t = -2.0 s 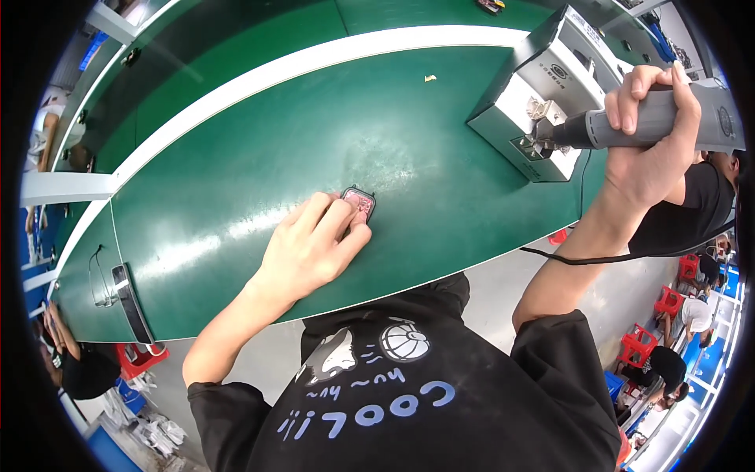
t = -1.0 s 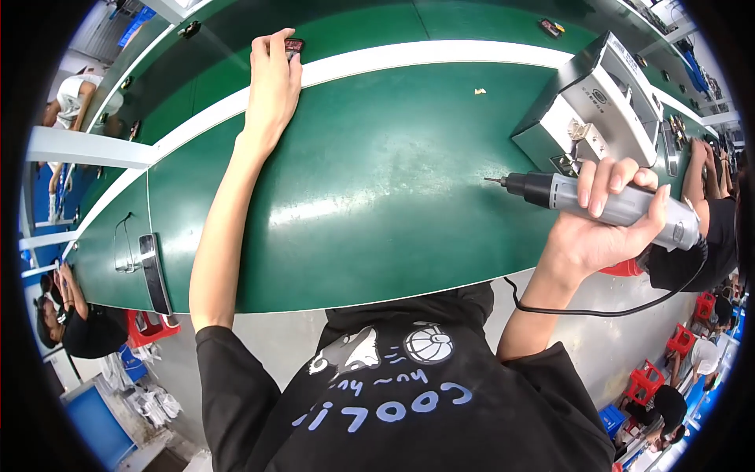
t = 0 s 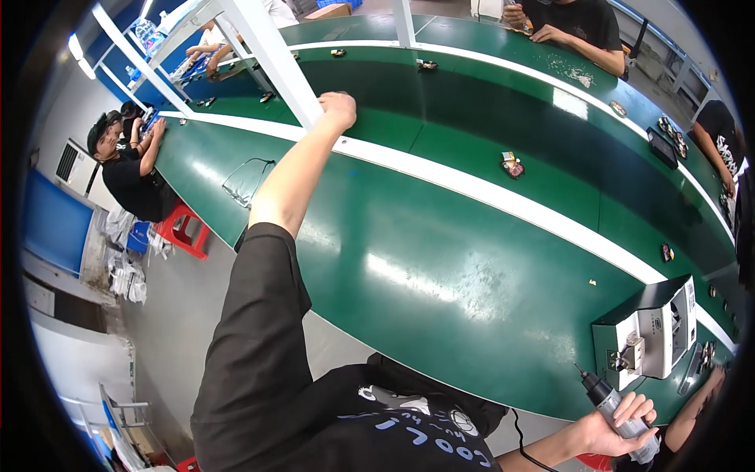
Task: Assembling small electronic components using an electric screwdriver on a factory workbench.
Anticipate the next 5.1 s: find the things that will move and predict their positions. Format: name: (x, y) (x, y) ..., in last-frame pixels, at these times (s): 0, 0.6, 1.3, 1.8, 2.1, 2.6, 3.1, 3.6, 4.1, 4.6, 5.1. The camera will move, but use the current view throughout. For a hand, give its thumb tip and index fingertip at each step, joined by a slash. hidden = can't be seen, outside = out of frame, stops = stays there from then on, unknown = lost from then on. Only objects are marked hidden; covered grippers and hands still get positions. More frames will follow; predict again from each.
grey electric screwdriver: (618, 415) (617, 415) (616, 381) (607, 356) (604, 348) (598, 342) (599, 339) (607, 345) (599, 437) (623, 433) (625, 427)
small black casing with pink circuit board: (378, 127) (433, 157) (529, 322) (523, 314) (521, 315) (520, 315) (521, 316) (518, 314) (517, 153) hidden hidden
left hand: (338, 110)/(332, 97) (419, 167)/(435, 152) (499, 326)/(521, 321) (500, 326)/(513, 322) (498, 328)/(512, 321) (498, 330)/(514, 320) (499, 330)/(513, 321) (500, 330)/(513, 322) (514, 145)/(516, 136) (647, 360)/(664, 312) (682, 326)/(689, 290)
right hand: (653, 428)/(642, 419) (655, 430)/(647, 417) (654, 390)/(644, 370) (646, 357)/(632, 339) (641, 341)/(628, 328) (625, 328)/(617, 321) (621, 321)/(613, 320) (603, 316)/(603, 321) (628, 442)/(620, 437) (631, 429)/(615, 426) (636, 425)/(621, 421)

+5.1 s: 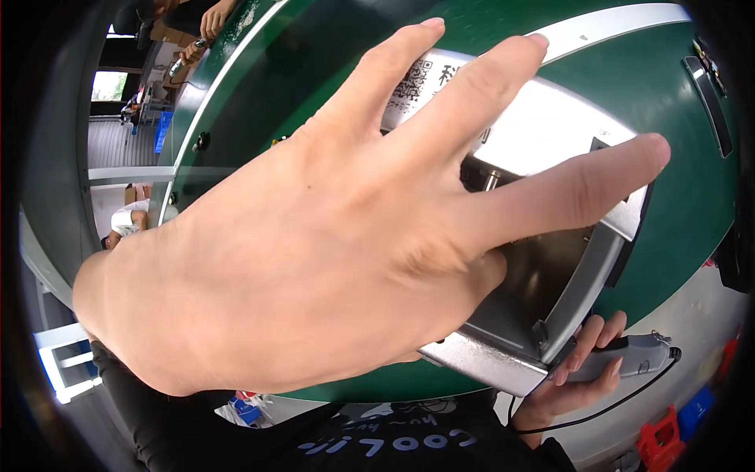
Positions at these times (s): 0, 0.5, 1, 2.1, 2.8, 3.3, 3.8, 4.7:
grey electric screwdriver: (608, 360) (606, 358) (608, 362) (462, 411) (495, 470) outside (407, 430) (404, 412)
small black casing with pink circuit board: hidden hidden hidden (177, 288) (222, 296) (278, 301) (308, 332) (309, 337)
left hand: (305, 369)/(359, 153) (290, 311)/(357, 104) (323, 363)/(400, 134) (219, 268)/(211, 264) (194, 252)/(190, 248) (292, 307)/(280, 292) (319, 336)/(315, 323) (328, 340)/(324, 329)
right hand: (627, 354)/(603, 342) (624, 351)/(602, 340) (626, 351)/(605, 344) (439, 400)/(475, 375) outside outside outside/(362, 436) outside/(326, 440)

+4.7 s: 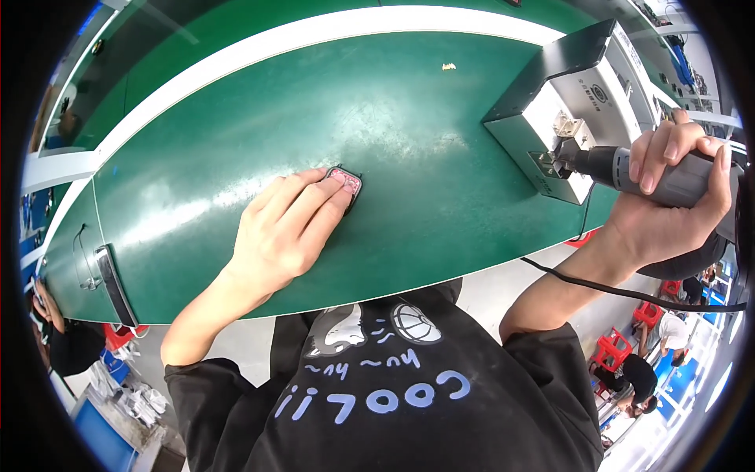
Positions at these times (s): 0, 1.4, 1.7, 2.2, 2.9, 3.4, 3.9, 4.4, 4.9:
grey electric screwdriver: (661, 175) (476, 171) (470, 163) (475, 160) (599, 194) (668, 179) (654, 176) (667, 162) (657, 196)
small black casing with pink circuit board: (343, 185) (330, 185) (329, 183) (331, 181) (349, 183) (336, 159) (329, 157) (331, 158) (221, 9)
left hand: (327, 214)/(341, 190) (357, 209)/(359, 197) (355, 212)/(357, 197) (355, 214)/(357, 196) (341, 215)/(356, 190) (315, 173)/(327, 156) (306, 165)/(319, 150) (306, 169)/(323, 152) (189, 42)/(183, 18)
right hand: (724, 167)/(701, 144) (579, 126)/(494, 100) (572, 124)/(488, 96) (575, 114)/(493, 98) (724, 243)/(692, 173) (735, 185)/(721, 160) (728, 180)/(707, 156) (720, 151)/(698, 130) (693, 172)/(680, 157)

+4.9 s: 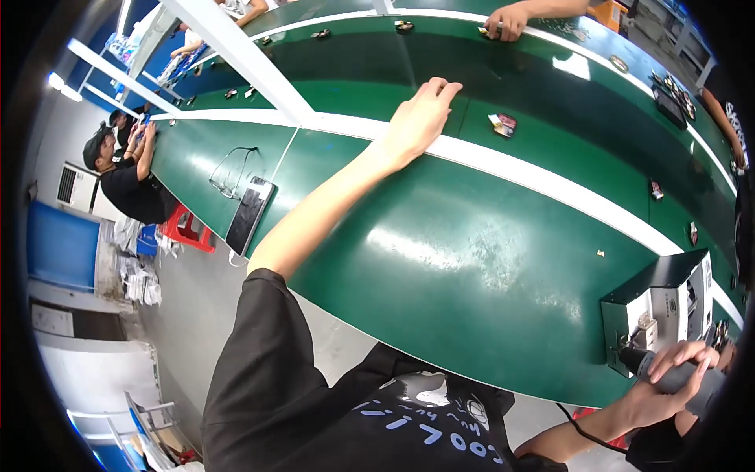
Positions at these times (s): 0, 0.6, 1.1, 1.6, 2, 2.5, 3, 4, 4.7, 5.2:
grey electric screwdriver: (672, 378) hidden hidden (648, 367) (606, 402) (594, 380) (577, 307) (565, 304) (683, 370) (681, 356)
small black casing with pink circuit board: (250, 92) (250, 92) (263, 81) (334, 191) (484, 269) (495, 278) (497, 279) (504, 280) (493, 276) (493, 263)
left hand: (452, 110)/(458, 88) (260, 118)/(259, 121) (268, 83)/(261, 80) (341, 209)/(338, 187) (468, 292)/(480, 270) (478, 288)/(494, 282) (478, 295)/(489, 287) (482, 297)/(495, 287) (482, 269)/(496, 270) (483, 261)/(497, 257)
right hand: (700, 365)/(698, 355) (711, 370)/(705, 354) (719, 341)/(705, 328) (698, 375)/(689, 349) (659, 430)/(661, 405) (642, 420)/(646, 383) (630, 318)/(607, 284) (596, 301)/(583, 285) unknown

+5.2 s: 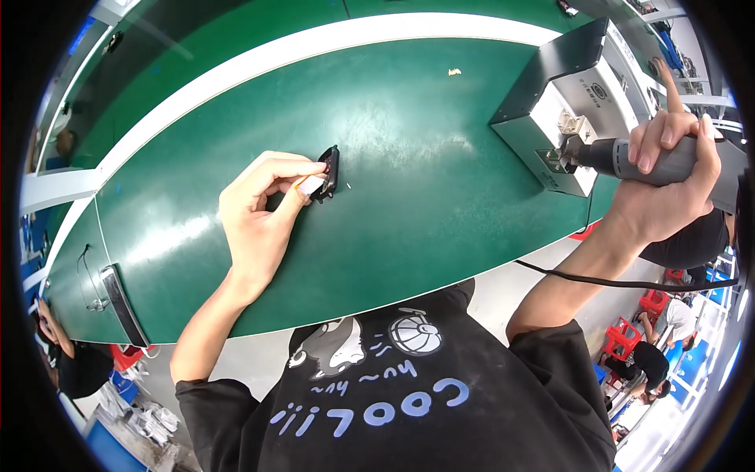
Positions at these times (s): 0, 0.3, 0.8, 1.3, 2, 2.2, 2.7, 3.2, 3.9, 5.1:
grey electric screwdriver: (661, 162) (673, 177) (672, 172) (635, 155) (628, 181) (611, 174) (631, 158) (608, 224) (530, 178) (486, 169)
small black casing with pink circuit board: (327, 172) (274, 87) (225, 28) (270, 12) stops
small black casing with pink circuit board: hidden hidden hidden hidden hidden hidden (224, 197) (361, 192) (367, 188) (379, 178)
left hand: (309, 181)/(319, 167) (260, 92)/(265, 78) (233, 51)/(234, 18) (164, 195)/(157, 175) (80, 167)/(75, 158) (74, 179)/(72, 170) (191, 228)/(184, 203) (339, 229)/(346, 196) (343, 217)/(347, 203) (351, 207)/(349, 204)
right hand: (707, 132)/(677, 142) (721, 160)/(689, 156) (710, 150)/(680, 141) (677, 127)/(667, 125) (711, 135)/(680, 135) (703, 130)/(672, 129) (678, 124)/(662, 104) (711, 231)/(689, 196) (613, 144)/(555, 114) (484, 144)/(478, 125)

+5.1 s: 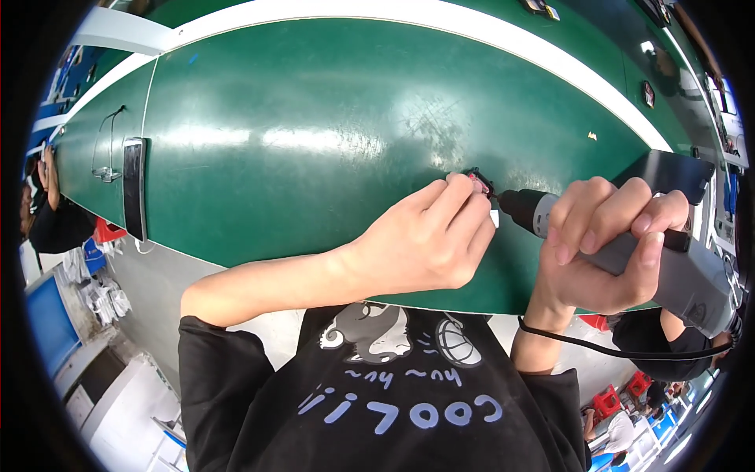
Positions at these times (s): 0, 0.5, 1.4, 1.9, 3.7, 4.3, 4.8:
grey electric screwdriver: (619, 248) (645, 360) (554, 257) (554, 259) (551, 278) (551, 278) (548, 262)
small black casing with pink circuit board: (478, 185) (462, 74) (520, 6) stops
left hand: (464, 206)/(467, 203) (436, 83)/(449, 69) (447, 189)/(471, 176) (555, 133)/(559, 123) (361, 216)/(363, 204) (362, 262)/(364, 243) (302, 60)/(299, 72)
right hand: (657, 246)/(647, 223) (608, 314)/(644, 294) (542, 255)/(567, 234) (532, 270)/(570, 235) (513, 335)/(516, 328) (495, 283)/(501, 272) (544, 275)/(566, 241)

